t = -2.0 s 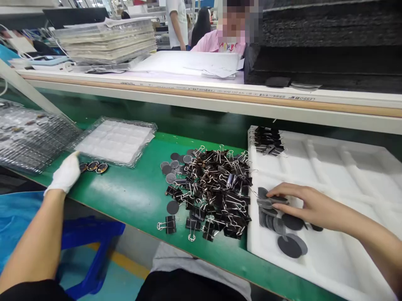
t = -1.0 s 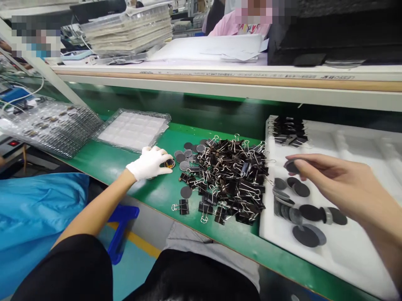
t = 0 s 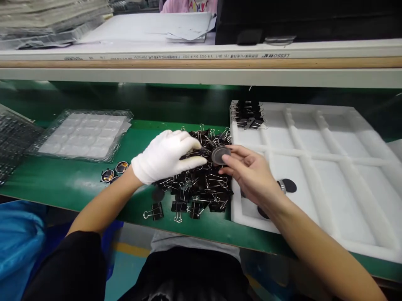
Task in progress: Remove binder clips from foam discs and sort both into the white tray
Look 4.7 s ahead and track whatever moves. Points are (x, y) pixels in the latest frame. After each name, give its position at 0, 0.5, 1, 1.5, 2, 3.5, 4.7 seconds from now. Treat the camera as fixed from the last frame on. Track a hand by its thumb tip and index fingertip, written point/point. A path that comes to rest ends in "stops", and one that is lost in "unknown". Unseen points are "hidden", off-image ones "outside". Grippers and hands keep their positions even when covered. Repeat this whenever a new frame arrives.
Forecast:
round black and copper ring part: (220, 156) (233, 150) (225, 161) (220, 167) (237, 154) (195, 178) (198, 168)
dark grey foam disc: (220, 156) (234, 148) (225, 159) (220, 164) (236, 152) (194, 176) (197, 165)
black binder clip: hidden hidden (209, 148) (212, 159) (216, 152) (190, 164) (186, 155)
black binder clip: hidden hidden hidden hidden hidden (224, 169) (216, 160)
left hand: (206, 162)/(198, 151) (205, 186)/(201, 179) (203, 143)/(200, 144) (210, 171)/(186, 166) (208, 164)/(188, 164) (198, 144)/(200, 151) (195, 132)/(188, 154)
right hand: (219, 156)/(219, 151) (232, 147)/(232, 144) (224, 161)/(221, 151) (217, 171)/(217, 162) (233, 155)/(234, 147) (228, 160)/(229, 159) (219, 166)/(220, 155)

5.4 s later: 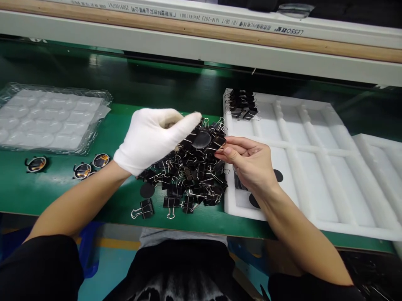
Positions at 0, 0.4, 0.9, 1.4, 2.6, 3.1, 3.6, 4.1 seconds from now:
dark grey foam disc: (202, 140) (202, 140) (214, 150) (258, 112) hidden hidden hidden hidden
black binder clip: (193, 134) (194, 135) (204, 149) (250, 111) hidden hidden hidden hidden
black binder clip: (215, 143) (214, 143) (226, 152) (268, 111) hidden hidden hidden hidden
round black and copper ring part: (101, 161) (101, 161) (101, 161) (101, 161) (101, 164) (163, 162) (196, 155) (233, 146)
dark grey foam disc: hidden hidden hidden hidden hidden (211, 157) (214, 161) (234, 145)
left hand: (199, 117)/(186, 135) (198, 118)/(185, 137) (193, 152)/(204, 148) (193, 142)/(201, 128) (110, 170)/(98, 155) (167, 166)/(166, 134) (211, 164)/(228, 135) (214, 174)/(199, 173)
right hand: (222, 148)/(224, 141) (219, 149)/(220, 141) (231, 149)/(219, 129) (262, 113)/(262, 105) unknown

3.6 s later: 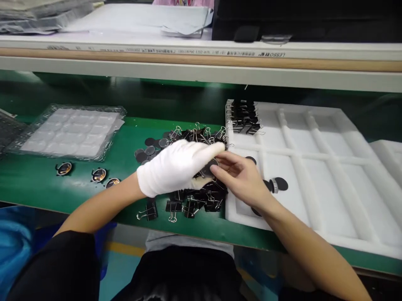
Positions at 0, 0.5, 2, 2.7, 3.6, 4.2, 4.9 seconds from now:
round black and copper ring part: (194, 162) (227, 154) (234, 158) (231, 162) (188, 195) hidden hidden
dark grey foam disc: (210, 167) (227, 153) (234, 157) (231, 159) (188, 193) (196, 171) (205, 146)
black binder clip: hidden hidden (216, 162) (220, 162) (187, 178) (190, 162) (195, 140)
black binder clip: hidden hidden hidden hidden (214, 160) (209, 169) (220, 151)
left hand: (208, 170)/(220, 144) (212, 180)/(200, 179) (203, 169)/(182, 170) (209, 173)/(185, 171) (201, 161)/(195, 167) (206, 176)/(193, 176) (193, 126)/(189, 137)
right hand: (209, 170)/(208, 156) (228, 151)/(227, 153) (230, 161)/(228, 148) (226, 165)/(226, 153) (227, 159)/(231, 169) (212, 183)/(208, 162) (224, 157)/(226, 148)

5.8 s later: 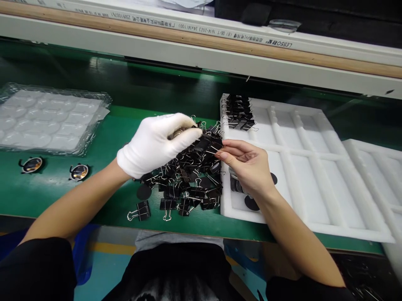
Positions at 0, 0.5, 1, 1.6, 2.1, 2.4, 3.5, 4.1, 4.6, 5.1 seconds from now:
dark grey foam disc: (202, 145) (221, 149) (219, 151) (241, 131) (240, 130) (242, 130) hidden hidden hidden hidden
black binder clip: (194, 139) (209, 145) (208, 148) (235, 130) (233, 129) (235, 130) hidden hidden hidden hidden
black binder clip: (214, 146) (235, 149) (234, 151) (250, 130) (247, 130) (250, 130) hidden hidden hidden hidden
round black and copper ring part: (95, 178) (95, 178) (95, 178) (95, 178) (95, 178) (95, 178) (102, 176) (114, 168) (177, 148) (250, 125)
dark grey foam disc: hidden hidden hidden hidden hidden hidden (253, 158) (220, 168) (203, 160) (217, 144)
left hand: (197, 132)/(193, 132) (207, 154)/(202, 137) (213, 152)/(206, 153) (200, 142)/(200, 130) (170, 137)/(171, 123) (134, 147)/(141, 129) (103, 184)/(107, 165) (113, 174)/(112, 165) (186, 153)/(181, 153) (229, 124)/(224, 120)
right hand: (218, 154)/(220, 143) (227, 151)/(223, 146) (223, 161)/(222, 153) (243, 134)/(247, 129) (251, 133)/(246, 128) (253, 133)/(249, 126) (256, 164)/(248, 155) (222, 167)/(214, 171) (206, 155)/(202, 155) (224, 139)/(220, 147)

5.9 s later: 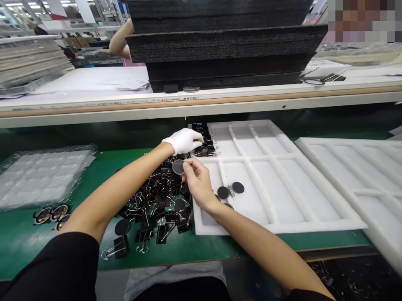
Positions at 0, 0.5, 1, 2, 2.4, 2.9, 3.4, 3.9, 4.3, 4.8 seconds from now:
round black and copper ring part: hidden hidden hidden hidden hidden hidden hidden (163, 183) (166, 180) (178, 170)
dark grey foam disc: (179, 167) (180, 166) (178, 169) (175, 171) (176, 170) (189, 154) (172, 176) (165, 180) (168, 178) (179, 169)
left hand: (199, 143)/(202, 144) (208, 146)/(200, 147) (206, 138)/(201, 142) (199, 143)/(202, 143) (200, 138)/(196, 140) (183, 141)/(180, 145) (171, 169)/(164, 185) (158, 177)/(157, 186) (169, 189)/(158, 191) (159, 178)/(151, 188)
right hand: (184, 161)/(183, 166) (185, 161)/(183, 166) (182, 163)/(180, 168) (178, 165)/(177, 170) (179, 164)/(178, 170) (204, 150)/(200, 154) (175, 168)/(171, 174) (166, 181)/(169, 169) (167, 180)/(168, 175) (179, 169)/(177, 168)

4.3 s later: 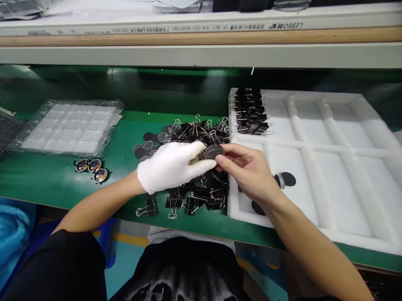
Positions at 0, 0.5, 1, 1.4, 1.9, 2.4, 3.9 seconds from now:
round black and copper ring part: (212, 154) (237, 145) (219, 171) (232, 150) (194, 128) (153, 121) (153, 128)
dark grey foam disc: (213, 152) (237, 143) (219, 169) (233, 147) (194, 126) (153, 120) (153, 127)
black binder clip: hidden (202, 152) (208, 162) (213, 147) (143, 126) hidden (147, 131)
left hand: (211, 165)/(195, 164) (201, 150)/(189, 160) (204, 172)/(187, 162) (197, 152)/(184, 156) (143, 120)/(132, 135) (143, 102)/(142, 110) (136, 104)/(141, 110)
right hand: (216, 155)/(214, 149) (238, 143)/(233, 141) (217, 174)/(212, 164) (230, 151)/(227, 146) (188, 124)/(184, 120) (156, 128)/(148, 123) (160, 127)/(160, 122)

